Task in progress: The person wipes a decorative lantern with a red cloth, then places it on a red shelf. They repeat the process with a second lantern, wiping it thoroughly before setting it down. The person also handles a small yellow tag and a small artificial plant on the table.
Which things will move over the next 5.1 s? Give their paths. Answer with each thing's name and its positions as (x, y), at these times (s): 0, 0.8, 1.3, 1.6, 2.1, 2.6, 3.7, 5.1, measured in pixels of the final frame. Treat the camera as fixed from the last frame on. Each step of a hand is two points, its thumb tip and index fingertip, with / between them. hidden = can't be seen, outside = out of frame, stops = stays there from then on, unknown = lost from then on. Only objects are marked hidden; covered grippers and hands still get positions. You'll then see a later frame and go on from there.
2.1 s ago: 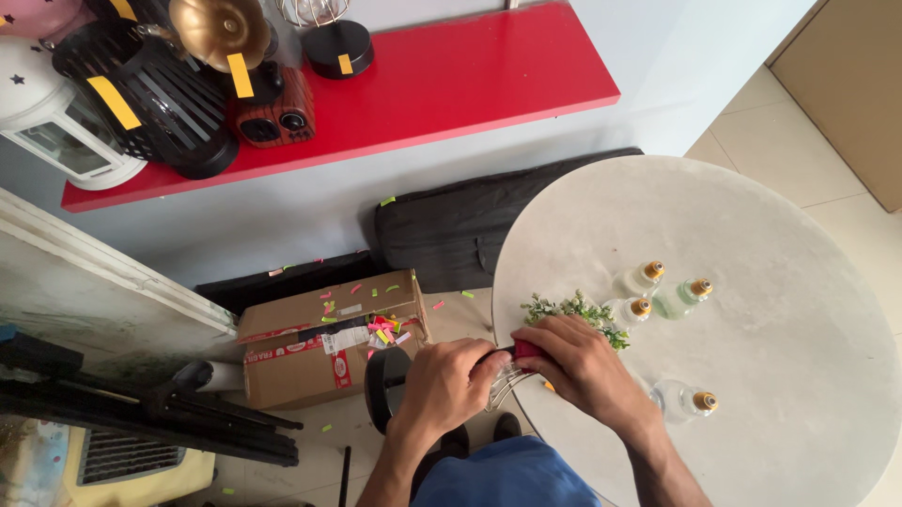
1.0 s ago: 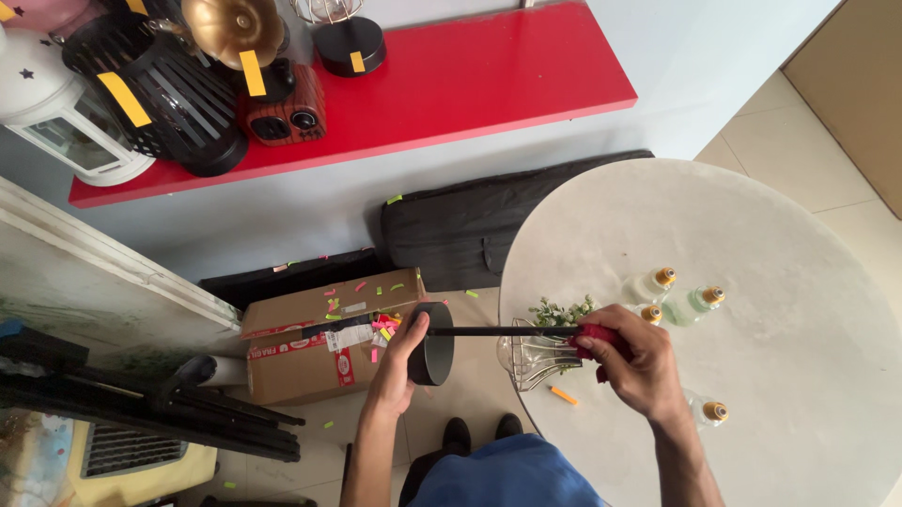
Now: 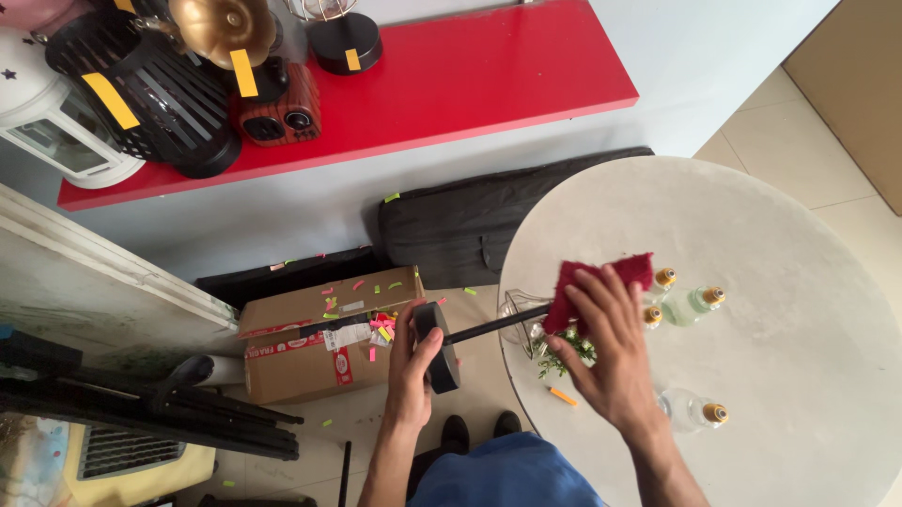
black curved lamp with gold wire cage: (519, 318) (523, 319) (526, 316) (507, 330) (503, 331) (571, 301) (566, 311) (520, 314)
red cloth: (598, 286) (586, 286) (585, 286) (552, 302) (548, 299) (517, 303) (525, 291) (612, 292)
left hand: (436, 332)/(428, 301) (454, 340)/(435, 305) (455, 338)/(435, 304) (470, 338)/(445, 302) (466, 335)/(445, 303) (457, 326)/(463, 307) (444, 335)/(462, 335) (410, 343)/(413, 302)
right hand: (548, 338)/(571, 284) (538, 331)/(558, 285) (557, 329)/(559, 281) (515, 353)/(524, 301) (525, 338)/(520, 302) (496, 360)/(494, 309) (469, 357)/(509, 290) (643, 287)/(596, 270)

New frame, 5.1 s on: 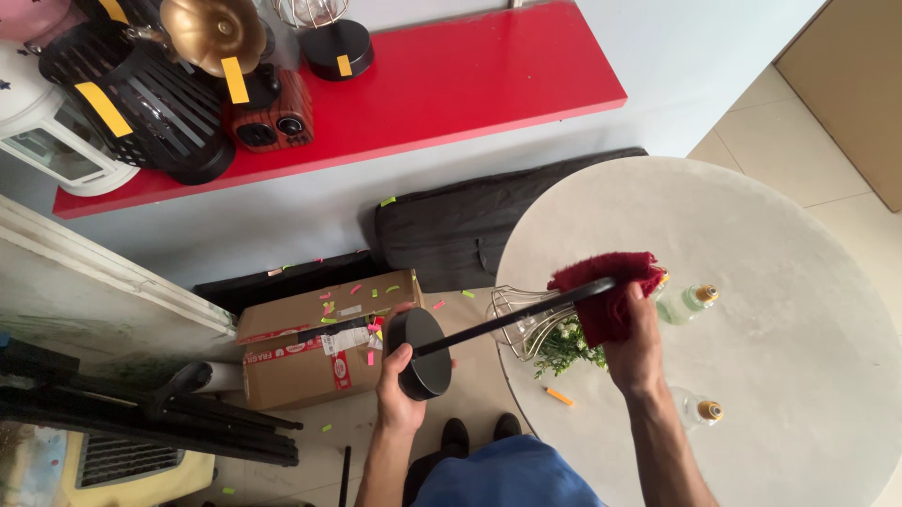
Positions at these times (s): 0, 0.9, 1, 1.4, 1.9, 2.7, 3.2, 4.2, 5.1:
black curved lamp with gold wire cage: (514, 317) (502, 331) (499, 335) (498, 314) (496, 334) (498, 335) (536, 325) (499, 289) (474, 261)
red cloth: (606, 293) (563, 316) (544, 327) (504, 350) (543, 327) (532, 331) (504, 354) (528, 345) (505, 353)
left hand: (405, 349)/(408, 307) (450, 380)/(403, 319) (457, 380)/(411, 318) (469, 377)/(418, 319) (462, 380)/(415, 318) (448, 357)/(420, 308) (469, 348)/(447, 311) (457, 351)/(459, 335) (472, 354)/(454, 326)
right hand: (636, 288)/(590, 271) (536, 359)/(543, 305) (515, 378)/(522, 318) (483, 409)/(480, 353) (525, 369)/(522, 326) (521, 350)/(510, 322) (508, 361)/(487, 335) (536, 363)/(528, 333) (496, 387)/(505, 342)

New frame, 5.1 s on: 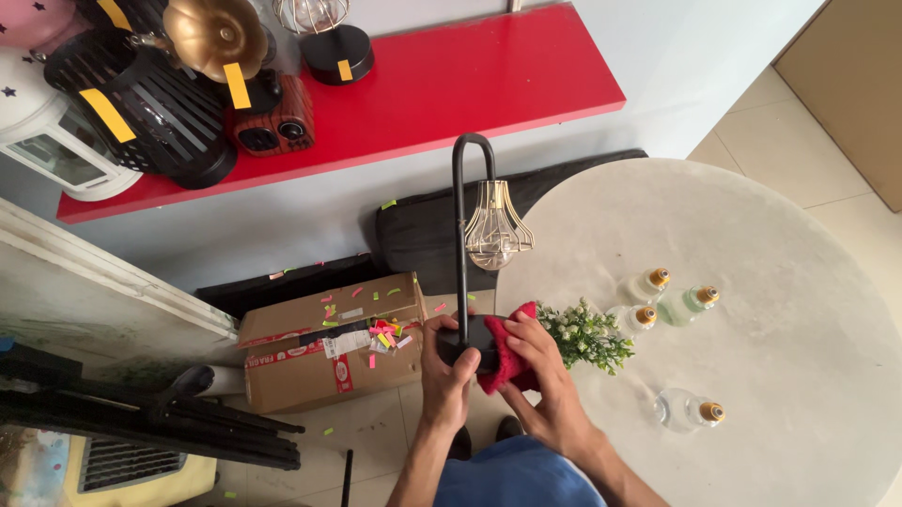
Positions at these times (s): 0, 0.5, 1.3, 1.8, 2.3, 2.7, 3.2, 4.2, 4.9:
black curved lamp with gold wire cage: (476, 261) (489, 269) (460, 270) (449, 266) (443, 266) (441, 270) (460, 276) (474, 313) (470, 319)
red cloth: (507, 352) (525, 361) (521, 331) (511, 340) (507, 337) (515, 330) (517, 337) (535, 341) (531, 345)
left hand: (474, 353)/(456, 326) (472, 342)/(484, 327) (476, 315)/(493, 308) (465, 312)/(474, 302) (469, 317)/(476, 313) (480, 329)/(479, 321) (488, 345)/(479, 351) (447, 331)/(455, 309) (421, 328)/(446, 296)
right hand: (498, 387)/(507, 341) (525, 371)/(517, 344) (517, 370)/(509, 321) (487, 398)/(494, 336) (490, 382)/(490, 332) (522, 343)/(530, 295) (522, 344)/(529, 296) (525, 342)/(537, 304) (522, 348)/(535, 309)

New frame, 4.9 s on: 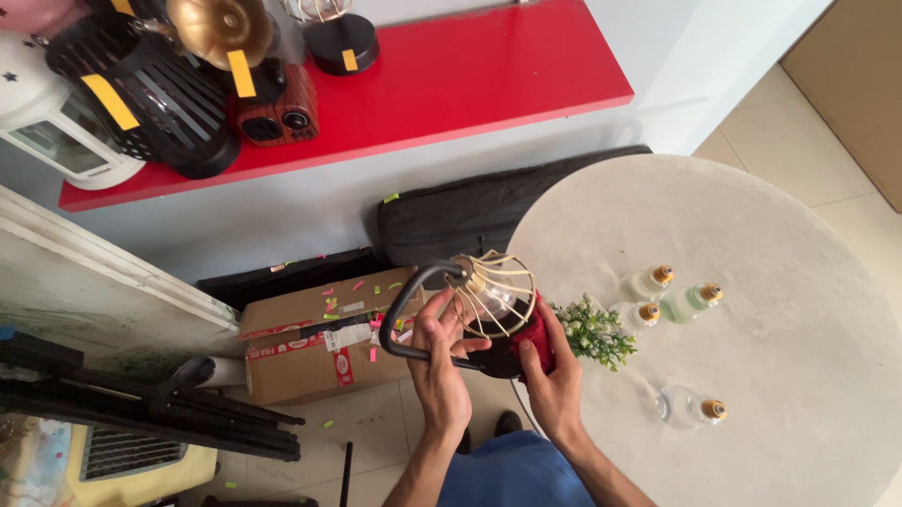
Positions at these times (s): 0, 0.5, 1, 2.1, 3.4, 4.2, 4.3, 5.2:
black curved lamp with gold wire cage: (472, 313) (472, 325) (468, 302) (469, 294) (490, 300) (477, 310) (478, 318) (491, 323)
red cloth: (533, 339) (530, 340) (518, 344) (526, 334) (481, 371) (523, 343) (530, 345) (557, 326)
left hand: (424, 320)/(449, 289) (413, 310)/(446, 297) (405, 304)/(434, 282) (419, 300)/(439, 277) (439, 293)/(467, 286) (409, 287)/(445, 280) (409, 291)/(444, 283) (469, 321)/(462, 288)
right hand: (524, 342)/(538, 304) (510, 340)/(515, 301) (506, 358)/(535, 304) (496, 369)/(503, 321) (487, 367)/(480, 348) (519, 331)/(518, 301) (519, 331)/(515, 304) (538, 329)/(560, 300)

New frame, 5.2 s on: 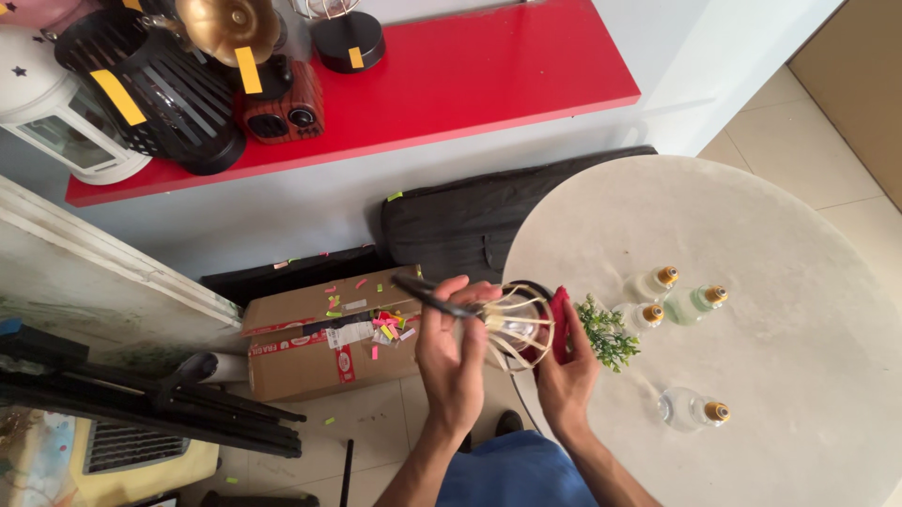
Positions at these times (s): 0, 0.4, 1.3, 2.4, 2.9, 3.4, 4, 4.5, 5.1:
black curved lamp with gold wire cage: (493, 321) (479, 334) (472, 348) (454, 321) (447, 316) (447, 318) (442, 315) stops
red cloth: (560, 325) (548, 332) (522, 335) (554, 317) (534, 341) (541, 311) (538, 336) (543, 299) (536, 330)
left hand: (472, 319)/(465, 286) (412, 316)/(437, 341) (428, 339)/(428, 376) (351, 288)/(363, 317) (356, 296)/(364, 319) (358, 296)/(363, 320) (361, 302)/(365, 326) (358, 304)/(363, 329) (354, 308)/(359, 332)
right hand: (541, 328)/(563, 299) (531, 339)/(557, 305) (529, 337)/(515, 307) (555, 322)/(558, 277) (535, 362)/(540, 317) (545, 321)/(544, 278) (542, 363)/(531, 321) (544, 328)/(545, 280) (535, 383)/(527, 334)

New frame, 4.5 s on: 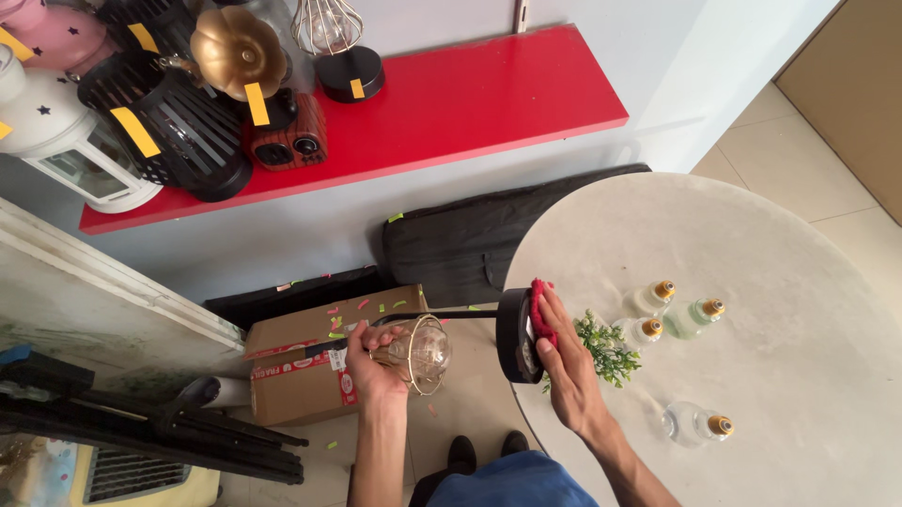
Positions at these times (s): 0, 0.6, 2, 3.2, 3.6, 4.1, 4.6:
black curved lamp with gold wire cage: (445, 337) (439, 334) (452, 342) (458, 378) (471, 387) (474, 401) (495, 398)
red cloth: (540, 313) (534, 343) (562, 348) (492, 353) (509, 356) (512, 381) (562, 365)
left hand: (360, 322)/(365, 347) (356, 326)/(361, 350) (346, 320)/(368, 345) (496, 370)/(496, 374) (503, 405)/(480, 420) (497, 397)/(467, 423) (506, 378)/(490, 413)
right hand: (542, 341)/(541, 294) (535, 396)/(526, 347) (584, 352)/(564, 320) (520, 406)/(500, 360) (528, 364)/(495, 330) (527, 353)/(493, 353) (583, 346)/(564, 339)

